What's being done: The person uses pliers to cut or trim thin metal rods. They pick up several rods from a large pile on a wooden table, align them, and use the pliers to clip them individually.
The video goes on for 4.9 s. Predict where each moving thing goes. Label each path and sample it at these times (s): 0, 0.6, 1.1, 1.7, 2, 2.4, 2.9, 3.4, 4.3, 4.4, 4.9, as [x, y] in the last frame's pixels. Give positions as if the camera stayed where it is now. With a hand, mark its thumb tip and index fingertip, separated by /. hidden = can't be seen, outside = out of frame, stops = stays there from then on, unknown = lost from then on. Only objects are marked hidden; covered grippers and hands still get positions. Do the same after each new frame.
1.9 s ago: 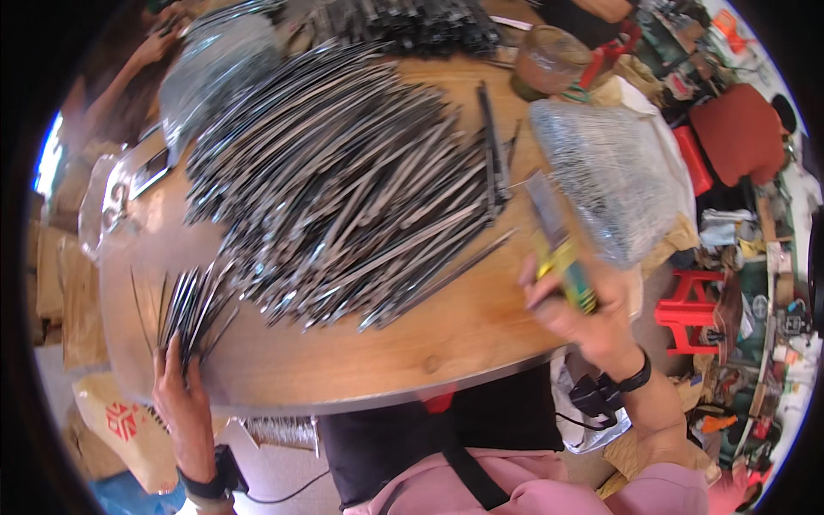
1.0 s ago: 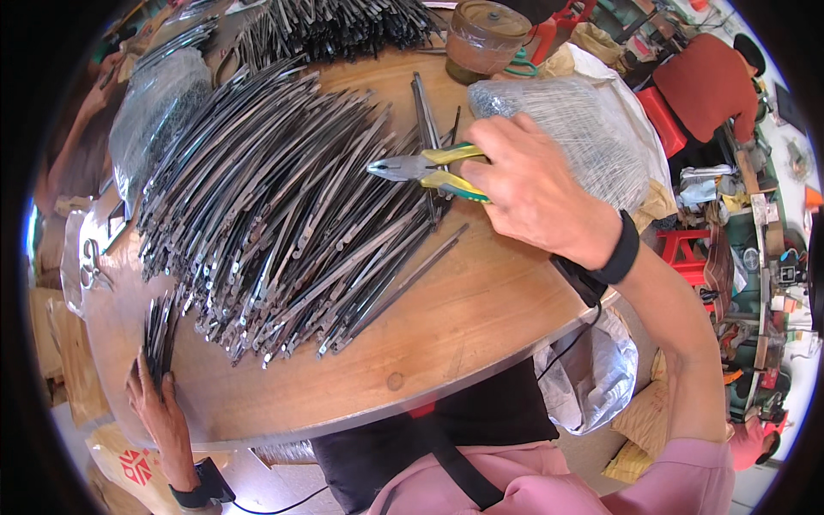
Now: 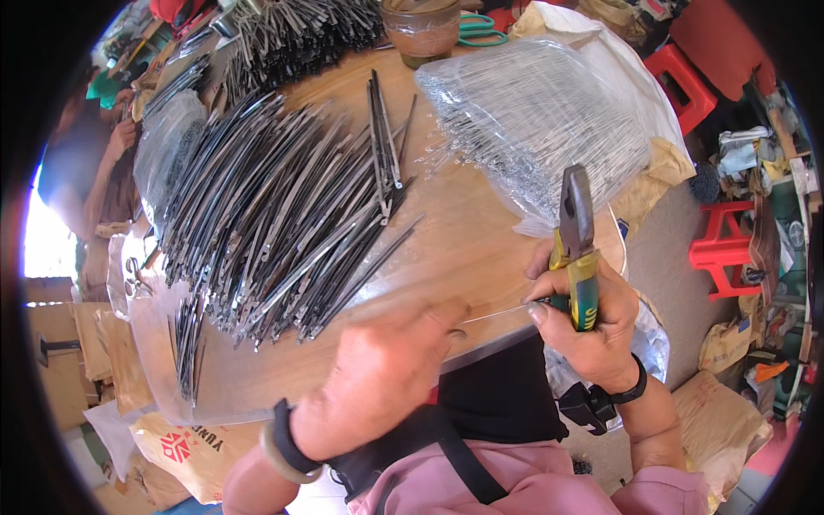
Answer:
yellow-green pliers: [578, 250] [609, 241] [664, 210] [602, 249] [545, 307] [414, 350] [409, 378] [390, 406] [487, 384] stops
hinged metal rib: hidden hidden [329, 252] [324, 364] [365, 356] [386, 341] [388, 391] [404, 361] [433, 432] [432, 431] [427, 427]
thin wire: [496, 313] [502, 314] [506, 284] [434, 387] [438, 382] [423, 386] [358, 439] hidden hidden hidden hidden
left hand: [445, 331]/[455, 296] [353, 204]/[354, 169] [283, 331]/[282, 321] [367, 424]/[371, 405] [402, 420]/[399, 410] [413, 419]/[408, 418] [374, 426]/[395, 388] [407, 422]/[413, 395] [403, 399]/[393, 393] stops
right hand: [541, 310]/[539, 292] [575, 299]/[572, 288] [625, 270]/[622, 251] [564, 352]/[549, 309] [502, 370]/[512, 341] [481, 369]/[460, 348] [483, 394]/[454, 373] [445, 409]/[436, 390] [490, 423]/[486, 387] [491, 424]/[485, 386] [486, 418]/[482, 387]

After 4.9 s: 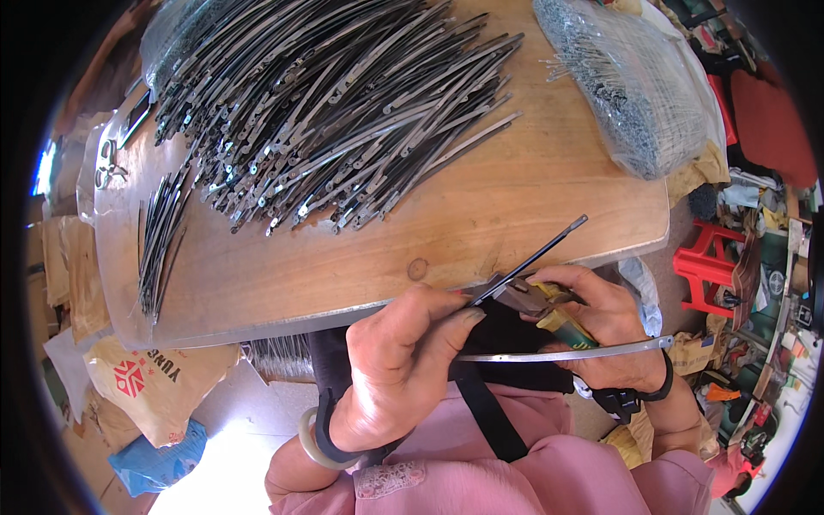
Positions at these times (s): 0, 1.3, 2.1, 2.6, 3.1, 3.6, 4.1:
yellow-green pliers: [546, 306] [576, 28] outside [708, 191] [646, 204] [643, 212] [665, 213]
hinged metal rib: [496, 357] [244, 238] stops
hinged metal rib: hidden hidden [404, 236] [321, 194] [427, 241] [396, 260] [394, 270]
thin wire: hidden hidden hidden [578, 168] [630, 250] [669, 349] [538, 290]
left hand: [466, 315]/[460, 308] [345, 190]/[344, 174] [355, 326]/[359, 309] [350, 345]/[356, 316] [492, 299]/[481, 282] [460, 313]/[454, 299] [451, 330]/[449, 317]
right hand: [545, 352]/[544, 316] [612, 71]/[622, 51] [627, 49]/[620, 15] [662, 213]/[665, 202] [628, 258]/[620, 255] [663, 272]/[638, 263] [624, 271]/[628, 250]

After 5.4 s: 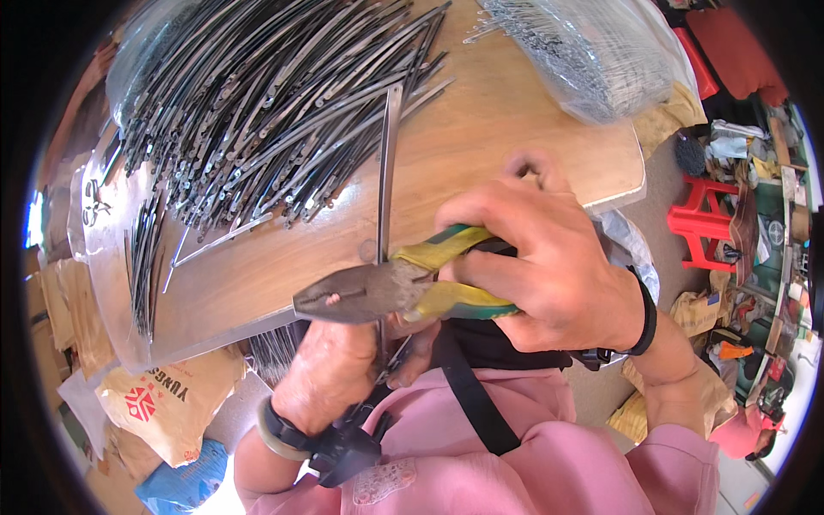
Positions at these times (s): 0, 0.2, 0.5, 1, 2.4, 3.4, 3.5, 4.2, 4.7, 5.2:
yellow-green pliers: [412, 283] [522, 245] [493, 284] [404, 300] [503, 10] [614, 7] [743, 122] [618, 127] [443, 215] [425, 242]
hinged metal rib: [384, 251] [376, 270] [460, 342] [370, 320] hidden hidden hidden hidden hidden hidden
hinged metal rib: [418, 64] [418, 64] [418, 64] [418, 64] [418, 64] [371, 74] [362, 102] [266, 277] [355, 272] [330, 304]
thin wire: hidden hidden hidden hidden hidden hidden [687, 104] [458, 245] [434, 292] [373, 343]
left hand: [414, 291]/[435, 313] [400, 297]/[412, 299] [403, 303]/[402, 297] [323, 316]/[328, 305] [167, 366]/[127, 308] [335, 145]/[331, 139] [288, 175]/[287, 168] [351, 315]/[357, 296] [409, 341]/[405, 352] [364, 309]/[382, 285]
right hand: [495, 294]/[473, 269] [513, 279]/[525, 248] [509, 343]/[492, 289] [444, 349]/[436, 304] [511, 65]/[509, 47] [634, 59]/[654, 45] [696, 122]/[713, 115] [592, 185]/[576, 174] [500, 237]/[496, 208] [509, 274]/[482, 240]

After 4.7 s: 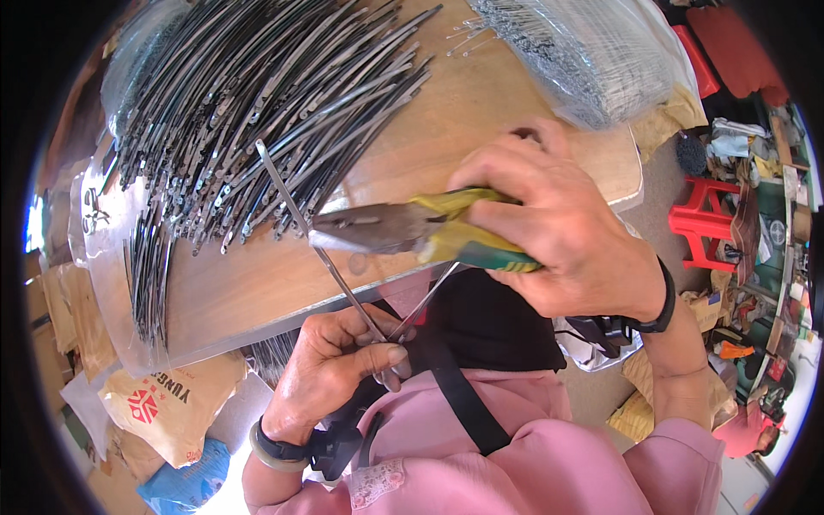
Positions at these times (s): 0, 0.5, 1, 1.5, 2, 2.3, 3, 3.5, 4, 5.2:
yellow-green pliers: [431, 229] [413, 256] [494, 244] [459, 284] [357, 309] [371, 224] [726, 28] [691, 151] [691, 134] [437, 235]
hinged metal rib: [345, 286] [318, 319] [370, 260] [422, 345] [290, 340] [226, 378] [212, 281] stops
hinged metal rib: hidden hidden hidden hidden hidden hidden [282, 175] [147, 277] [324, 246] [410, 260]
thin wire: [425, 303] [362, 354] hidden hidden hidden hidden hidden hidden hidden hidden
thin wire: hidden hidden hidden hidden hidden hidden [624, 25] [567, 207] [504, 248] [423, 294]
left hand: [400, 351]/[396, 362] [354, 321]/[372, 298] [380, 293]/[400, 295] [360, 305]/[368, 302] [296, 319]/[297, 315] [231, 338]/[231, 332] [258, 249]/[252, 230] [178, 342]/[163, 312] [379, 318]/[373, 283] [400, 332]/[406, 311]
right hand: [489, 250]/[484, 222] [498, 287]/[470, 255] [494, 279]/[498, 248] [484, 336]/[473, 291] [435, 331]/[426, 299] [436, 255]/[417, 210] [654, 46]/[657, 21] [646, 195]/[641, 173] [653, 211]/[645, 178] [497, 266]/[483, 237]

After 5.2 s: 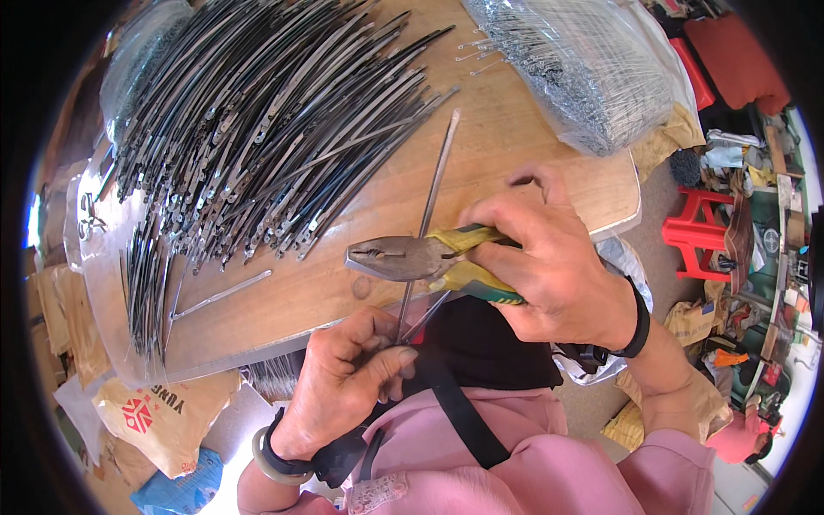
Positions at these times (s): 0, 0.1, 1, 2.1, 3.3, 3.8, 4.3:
yellow-green pliers: [440, 260] [438, 266] [474, 308] [434, 232] [427, 70] [730, 78] [702, 175]
hinged metal rib: [212, 299] [212, 299] [212, 299] [230, 295] hidden hidden hidden
hinged metal rib: [412, 283] [407, 287] [434, 374] [216, 281] hidden hidden hidden
hinged metal rib: [354, 142] [354, 142] [354, 142] [354, 142] [301, 204] [240, 297] [308, 269]
thin wire: hidden hidden hidden hidden hidden [605, 65] [545, 222]
left hand: [403, 354]/[407, 334] [397, 356]/[406, 326] [383, 334]/[393, 328] [198, 332]/[184, 308] [205, 269]/[198, 251] [237, 358]/[243, 354] [302, 362]/[320, 277]
right hand: [499, 290]/[486, 264] [502, 299]/[488, 269] [492, 356]/[482, 318] [420, 282]/[441, 256] [497, 87]/[491, 70] [655, 97]/[670, 84] [679, 229]/[665, 211]

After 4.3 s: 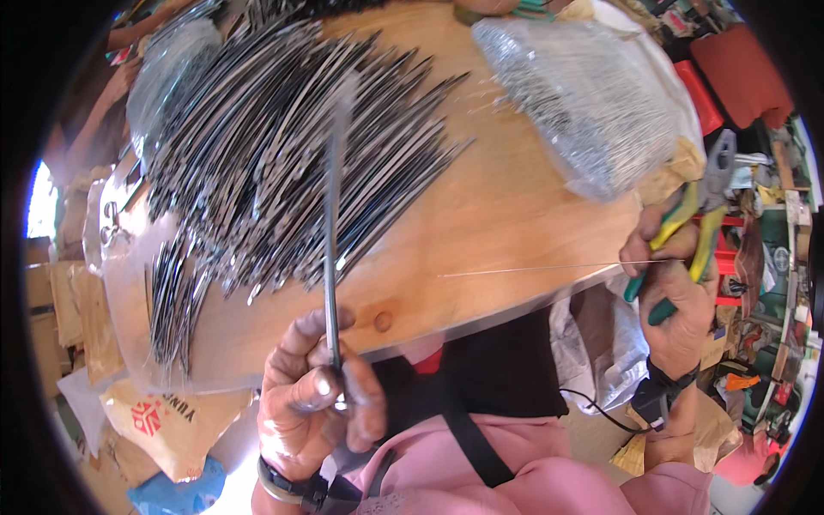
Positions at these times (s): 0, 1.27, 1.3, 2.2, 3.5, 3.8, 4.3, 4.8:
yellow-green pliers: [695, 216] [610, 248] [609, 250] [436, 304] [481, 345] [395, 366] [510, 106] [614, 40]
hinged metal rib: [332, 303] [373, 315] [370, 315] [383, 331] [473, 388] [339, 377] [243, 334] [243, 334]
thin wire: [547, 267] [471, 330] [470, 331] [402, 386] hidden hidden hidden hidden
left hand: [327, 386]/[345, 313] [393, 376]/[383, 356] [393, 377]/[384, 356] [389, 397]/[400, 368] [404, 365]/[406, 356] [339, 369]/[339, 367] [249, 356]/[221, 332] [338, 286]/[336, 275]
right hand: [671, 271]/[660, 253] [566, 291]/[569, 268] [560, 296]/[567, 272] [502, 335]/[475, 303] [501, 391]/[491, 353] [461, 381]/[454, 356] [560, 140]/[544, 109] [594, 118]/[603, 89]

